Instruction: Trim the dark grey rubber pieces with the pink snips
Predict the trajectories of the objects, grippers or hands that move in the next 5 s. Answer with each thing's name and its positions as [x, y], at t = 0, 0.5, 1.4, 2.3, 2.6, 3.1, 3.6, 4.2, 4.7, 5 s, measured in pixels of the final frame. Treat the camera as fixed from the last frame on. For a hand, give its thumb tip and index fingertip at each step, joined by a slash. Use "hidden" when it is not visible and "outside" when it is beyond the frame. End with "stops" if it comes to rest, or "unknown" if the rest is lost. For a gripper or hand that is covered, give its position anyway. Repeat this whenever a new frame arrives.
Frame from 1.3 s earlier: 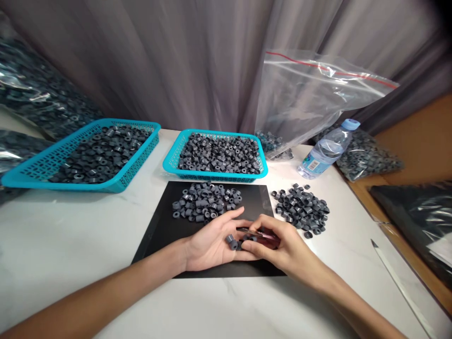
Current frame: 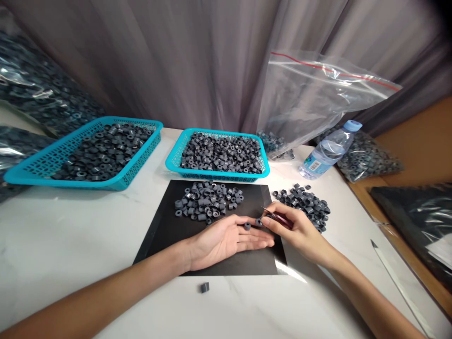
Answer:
pink snips: [278, 218] [276, 223] [277, 221] [271, 232] [249, 277] [249, 272] [271, 214] [255, 212] [244, 206] [239, 206]
handful of dark grey rubber pieces: [252, 225] [252, 228] [252, 230] [246, 230] [244, 232] [245, 230] [243, 231] [242, 238] hidden hidden
single dark grey rubber piece: [204, 287] [204, 287] [204, 287] [204, 287] [204, 287] [234, 245] hidden hidden hidden hidden
left hand: [250, 218]/[266, 226] [248, 218]/[264, 225] [252, 219]/[268, 224] [248, 215]/[258, 220] [251, 217]/[256, 230] [250, 217]/[258, 229] [248, 210]/[260, 229] [248, 210]/[249, 243] [332, 84]/[301, 116] [331, 70]/[315, 77]
right hand: [263, 219]/[265, 224] [261, 224]/[262, 230] [263, 220]/[262, 224] [258, 231]/[251, 217] [233, 270]/[232, 250] [246, 254]/[234, 247] [266, 215]/[260, 209] [263, 223]/[257, 197] [253, 225]/[252, 195] [249, 225]/[246, 195]

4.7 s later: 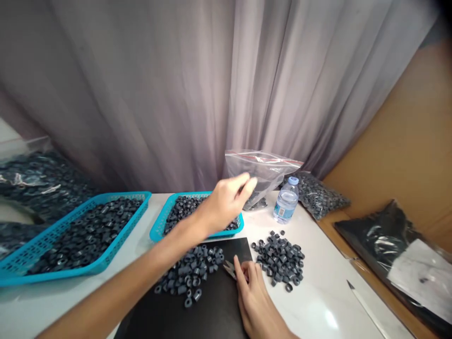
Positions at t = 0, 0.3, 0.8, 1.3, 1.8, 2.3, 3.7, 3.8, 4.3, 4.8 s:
pink snips: [232, 270] [229, 270] [228, 274] [229, 276] [241, 264] stops
zip bag of black parts with paper label: [403, 259] [403, 259] [403, 259] [403, 259] [403, 259] [416, 270] [407, 258] [407, 258] [382, 250] [380, 275]
left hand: [257, 184]/[248, 200] [269, 158]/[263, 161] [273, 165]/[270, 160] [256, 165]/[254, 160] [227, 205]/[227, 207] [189, 288]/[192, 290] [254, 307]/[256, 313] [260, 309]/[263, 315] [309, 320]/[304, 331] outside/[378, 296]
right hand: [244, 291]/[236, 257] [242, 292]/[232, 256] [245, 297]/[229, 258] [251, 297]/[229, 263] [306, 228]/[305, 222] [356, 234]/[373, 218] outside outside [432, 280]/[433, 277] outside

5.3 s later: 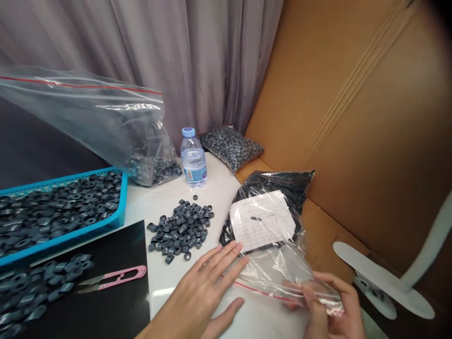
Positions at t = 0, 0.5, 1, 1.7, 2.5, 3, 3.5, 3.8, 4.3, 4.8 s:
left hand: [237, 296]/[252, 258] [236, 288]/[250, 254] [234, 287]/[249, 256] [232, 286]/[245, 256] [231, 285]/[246, 254] [230, 285]/[246, 255] [231, 285]/[246, 253] [233, 284]/[247, 251] stops

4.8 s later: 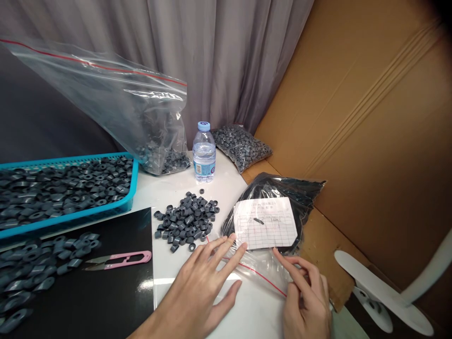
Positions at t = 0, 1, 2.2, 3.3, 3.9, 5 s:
left hand: [234, 277]/[249, 245] [233, 279]/[250, 246] [235, 280]/[246, 282] [243, 279]/[250, 288] [246, 285]/[249, 286] [249, 286]/[255, 282]
right hand: [295, 280]/[277, 254] [271, 277]/[267, 270] [265, 288]/[264, 285] [260, 283]/[255, 295] [258, 280]/[255, 291] [256, 280]/[251, 289]

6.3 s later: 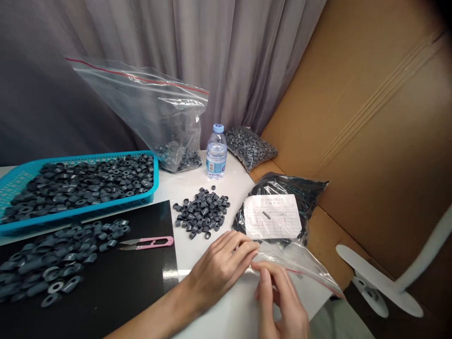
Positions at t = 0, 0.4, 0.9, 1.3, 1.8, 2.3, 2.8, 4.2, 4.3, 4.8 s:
zip bag of black parts with paper label: [276, 221] [275, 221] [276, 213] [276, 211] [279, 218] [272, 224] stops
small thin black part: hidden hidden hidden hidden hidden [207, 278] [197, 285] [202, 287] stops
left hand: [254, 255]/[262, 250] [255, 256]/[263, 248] [253, 256]/[265, 249] [250, 254]/[254, 249] [240, 240]/[241, 246] [196, 288]/[202, 274] [187, 290]/[194, 284] [192, 299]/[198, 290] stops

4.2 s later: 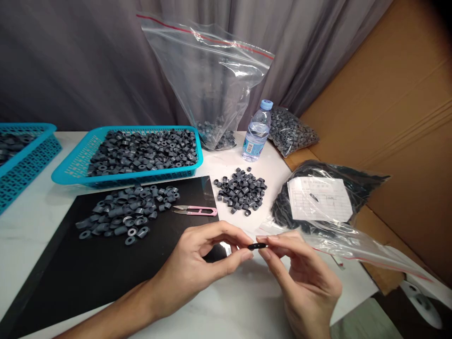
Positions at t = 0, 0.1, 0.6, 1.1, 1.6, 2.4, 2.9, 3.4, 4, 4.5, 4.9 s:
small thin black part: [257, 246] [257, 246] [257, 246] [256, 247] [337, 251] hidden hidden hidden hidden hidden hidden
left hand: [248, 254]/[253, 247] [248, 255]/[253, 249] [247, 252]/[252, 248] [249, 253]/[253, 246] [257, 243]/[261, 247] [307, 235]/[299, 233] [305, 235]/[305, 235] [305, 247]/[300, 244] [294, 241]/[288, 242] [296, 243]/[292, 240] [298, 234]/[297, 234]
right hand: [265, 251]/[268, 241] [265, 251]/[269, 242] [266, 254]/[268, 245] [265, 253]/[269, 244] [342, 264]/[349, 254] [320, 239]/[322, 233] [330, 232]/[315, 249] [320, 241]/[309, 260] [335, 243]/[324, 259] [345, 246]/[337, 257] [345, 247]/[330, 258]

